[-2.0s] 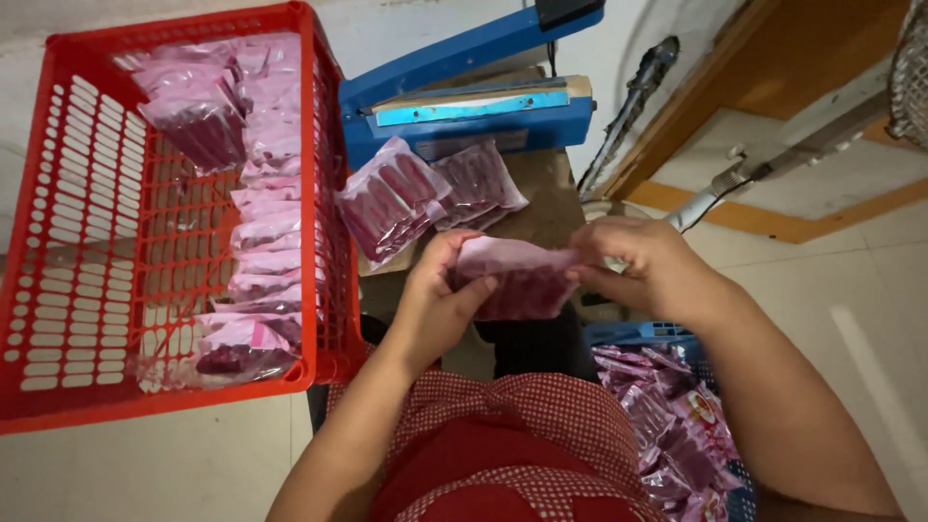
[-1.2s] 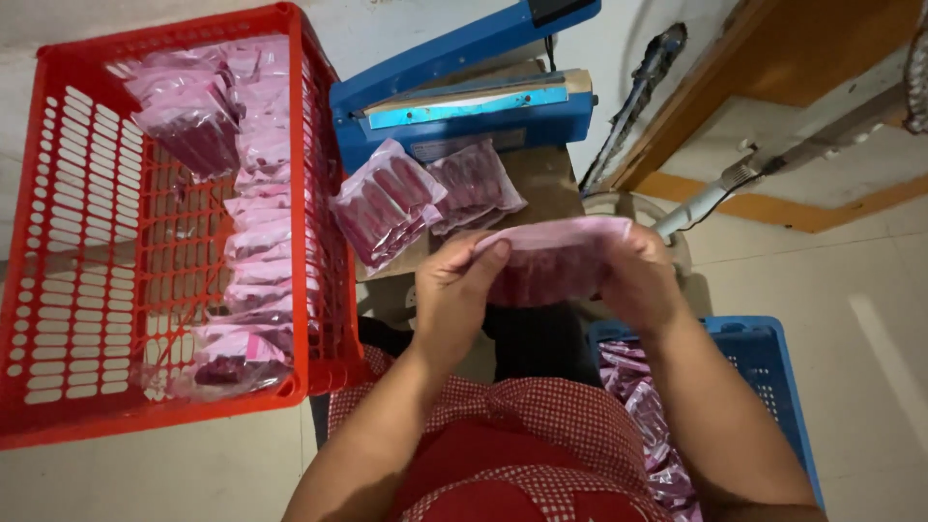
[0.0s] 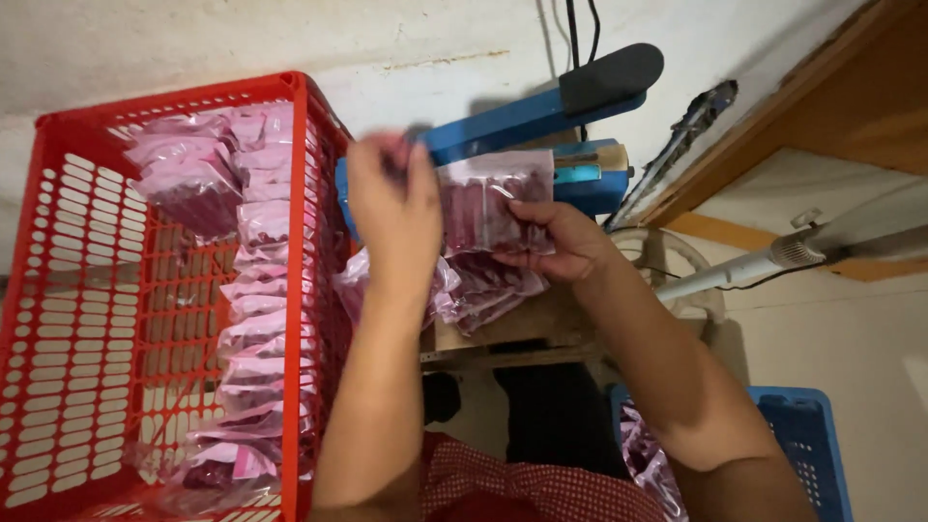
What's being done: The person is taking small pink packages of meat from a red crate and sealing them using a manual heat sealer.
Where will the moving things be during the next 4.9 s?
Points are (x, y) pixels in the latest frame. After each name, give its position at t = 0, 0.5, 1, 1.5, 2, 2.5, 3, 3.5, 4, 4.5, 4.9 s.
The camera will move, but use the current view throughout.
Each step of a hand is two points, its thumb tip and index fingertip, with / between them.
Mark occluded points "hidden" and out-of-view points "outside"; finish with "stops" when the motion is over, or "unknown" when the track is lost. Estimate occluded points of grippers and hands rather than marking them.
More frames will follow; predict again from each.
blue heat sealer lever with black grip: (508, 122) (500, 157) (499, 152) (513, 130) (503, 154) (515, 133) (503, 136) stops
pink meat packet: (496, 203) (505, 216) (504, 211) (499, 203) (508, 209) (501, 207) (511, 258) (488, 283) stops
pink meat packet: (191, 200) (191, 200) (191, 200) (191, 200) (191, 200) (191, 200) (191, 200) (191, 200) (198, 211) (233, 199) (434, 326)
left hand: (417, 148)/(404, 147) (544, 111)/(543, 113) (553, 100)/(531, 128) (542, 77)/(528, 91) (543, 115)/(533, 124) (528, 38)/(522, 75) (411, 56)/(405, 70) (153, 229)/(134, 222) (203, 228)/(184, 215) (215, 252)/(180, 187) (397, 355)/(386, 317)
right hand: (511, 202)/(502, 203) (514, 215)/(507, 209) (514, 207)/(509, 206) (512, 208)/(504, 203) (514, 211)/(504, 204) (513, 209)/(507, 202) (535, 260)/(534, 243) (560, 260)/(572, 233) (557, 270)/(560, 251) (455, 274)/(471, 216) (480, 274)/(481, 280)

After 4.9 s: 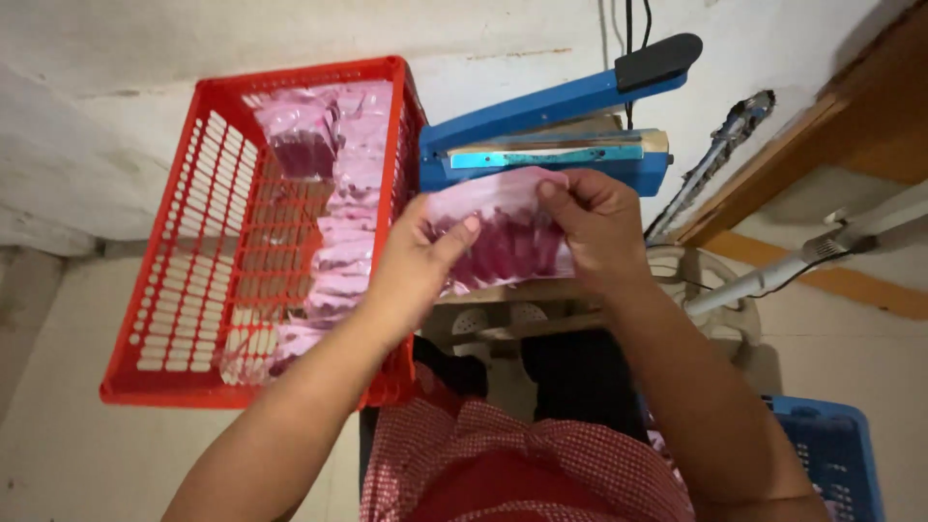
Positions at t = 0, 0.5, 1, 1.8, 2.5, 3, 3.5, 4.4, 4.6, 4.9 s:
blue heat sealer lever with black grip: (558, 99) (558, 99) (558, 99) (558, 99) (558, 123) (573, 96) (558, 127) (566, 92) stops
pink meat packet: (500, 229) (564, 244) (582, 226) (549, 168) (552, 183) (547, 176) (551, 184) (549, 169) (550, 174) (467, 202)
left hand: (478, 227)/(469, 204) (512, 233)/(505, 222) (550, 194)/(545, 196) (570, 26)/(545, 47) (587, 89)/(566, 106) (585, 55)/(563, 81) (585, 91)/(567, 109) (551, 13)/(544, 13) (451, 32)/(444, 31) (236, 98)/(231, 92)
right hand: (544, 182)/(544, 189) (638, 295)/(610, 193) (599, 232)/(600, 215) (569, 170)/(567, 166) (563, 162)/(560, 173) (564, 163)/(557, 170) (559, 166)/(559, 173) (560, 171)/(557, 163) (558, 175)/(567, 174) (479, 198)/(486, 176)

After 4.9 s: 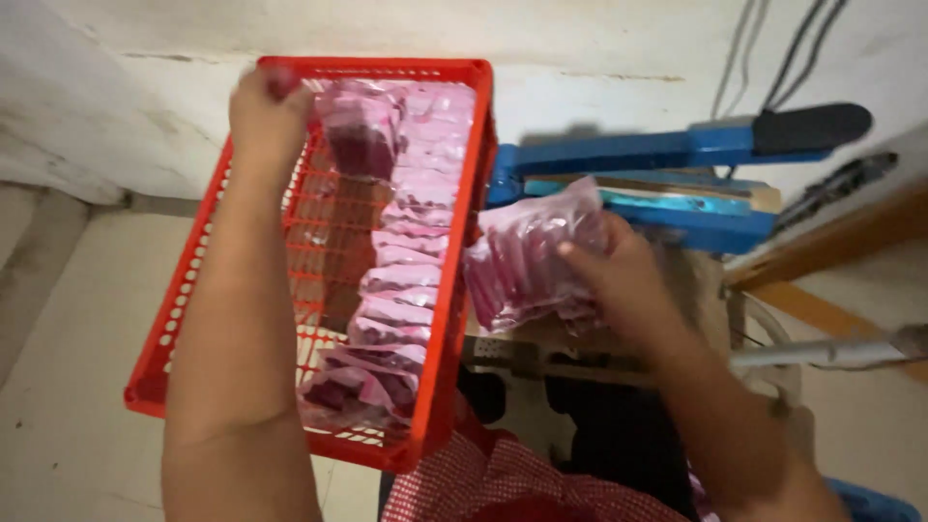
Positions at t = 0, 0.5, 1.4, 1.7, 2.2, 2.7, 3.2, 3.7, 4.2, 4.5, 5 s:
blue heat sealer lever with black grip: (682, 146) (682, 146) (682, 146) (682, 146) (682, 146) (682, 146) (682, 146) (651, 170) (661, 165) (671, 147) (647, 171)
pink meat packet: (544, 246) (515, 254) (548, 266) stops
pink meat packet: (361, 142) (357, 144) (541, 223) (637, 278) (691, 351) (668, 224) (637, 208) (640, 226) (632, 222) (630, 218) (630, 230)
left hand: (302, 92)/(296, 84) (360, 156)/(329, 141) (516, 228)/(518, 194) (574, 241)/(583, 253) (632, 301)/(641, 315) (614, 187)/(608, 200) (707, 70)/(680, 80) (712, 131)/(675, 147) (720, 124)/(684, 139) (726, 94)/(684, 115) (709, 136)/(678, 145)
right hand: (560, 247)/(568, 219) (549, 262)/(551, 236) (610, 193)/(597, 202) (718, 234)/(706, 241) (692, 389)/(684, 345) (691, 236)/(686, 220) (656, 220)/(647, 214) (663, 211)/(648, 217) (661, 210)/(644, 219) (658, 212)/(639, 220) (656, 216)/(642, 217)

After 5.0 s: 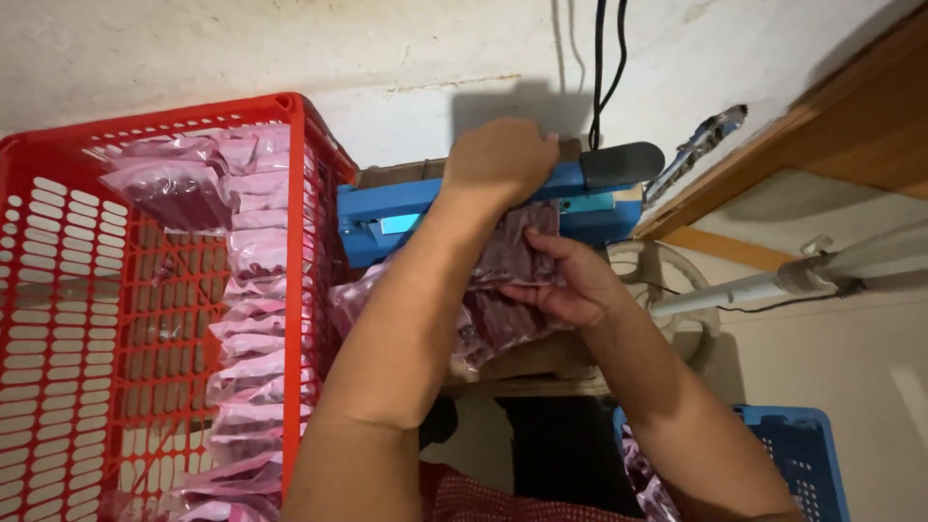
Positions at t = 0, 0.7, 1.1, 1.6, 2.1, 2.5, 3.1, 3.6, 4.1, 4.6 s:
blue heat sealer lever with black grip: (505, 184) (519, 160) (519, 160) (519, 160) (519, 160) (519, 160) (519, 160) (519, 160) (519, 160) (529, 152)
pink meat packet: (508, 246) (505, 232) (483, 256) (384, 315) (378, 323) (433, 318) stops
pink meat packet: (174, 196) (174, 196) (174, 196) (174, 196) (179, 208) (226, 235) (532, 342) (582, 332) (532, 224) (501, 229)
left hand: (554, 138)/(532, 148) (507, 30)/(487, 76) (205, 54)/(201, 68) (174, 225)/(149, 211) (179, 229)/(161, 204) (250, 278)/(201, 210) (436, 297)/(443, 296) (527, 290)/(528, 297) (438, 216)/(427, 210) (547, 82)/(514, 102)
right hand: (526, 231)/(516, 231) (529, 235)/(521, 233) (501, 269)/(503, 254) (393, 310)/(378, 260) (398, 313)/(390, 283) (386, 268)/(403, 204) (617, 309)/(610, 306) (583, 372)/(585, 327) (546, 234)/(532, 226) (518, 244)/(506, 228)

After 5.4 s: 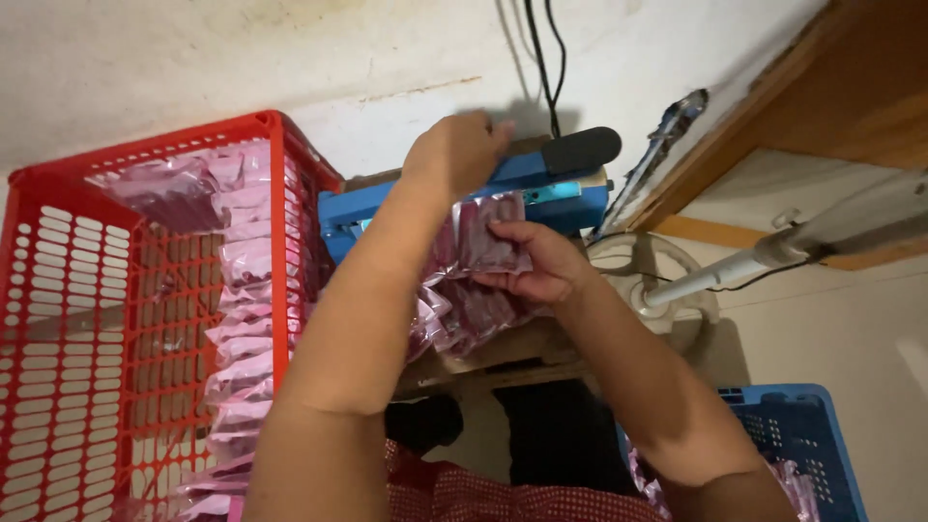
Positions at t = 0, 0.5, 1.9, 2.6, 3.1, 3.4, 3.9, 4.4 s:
blue heat sealer lever with black grip: (476, 178) (484, 163) (472, 203) stops
pink meat packet: (420, 315) (420, 315) (420, 315) (420, 315) (388, 307) (420, 302) (482, 318) (600, 375)
pink meat packet: (478, 236) (473, 231) (489, 234) (512, 277) (496, 285) (522, 297) (599, 335) (669, 369)
stack of pink meat packets: hidden hidden hidden (397, 358) (410, 347) (434, 339) (477, 340) (599, 389)
stack of pink meat packets: hidden hidden hidden (481, 322) (495, 321) (518, 329) (580, 358) (655, 386)
left hand: (506, 124)/(487, 139) (507, 100)/(484, 126) unknown
right hand: (493, 223)/(482, 225) (493, 229)/(482, 224) (492, 241)/(493, 225) (507, 289)/(519, 251) (489, 306)/(496, 252) (515, 311)/(521, 266) (616, 370)/(612, 321) (732, 423)/(712, 366)

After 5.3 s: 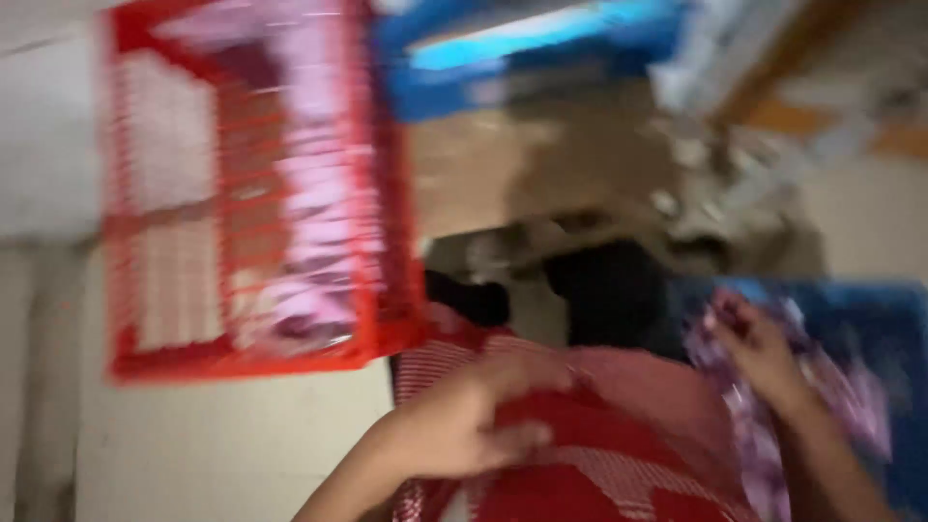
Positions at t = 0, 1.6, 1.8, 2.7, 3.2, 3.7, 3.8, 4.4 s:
pink meat packet: (232, 43) (317, 23) (315, 58) (509, 170) (519, 163) (589, 234) (610, 239) (660, 252)
left hand: (541, 430)/(561, 386) (334, 52)/(316, 40) (318, 67)/(312, 46) (507, 128)/(508, 110) (497, 342)/(505, 304) (553, 219)/(540, 206) (560, 220)/(553, 222) (609, 210)/(600, 205)
right hand: (708, 321)/(718, 293) (672, 382)/(703, 312) (666, 379)/(695, 312) (523, 190)/(555, 142) (541, 196)/(544, 171) (634, 234)/(635, 199) (658, 220)/(657, 203) (794, 223)/(739, 161)

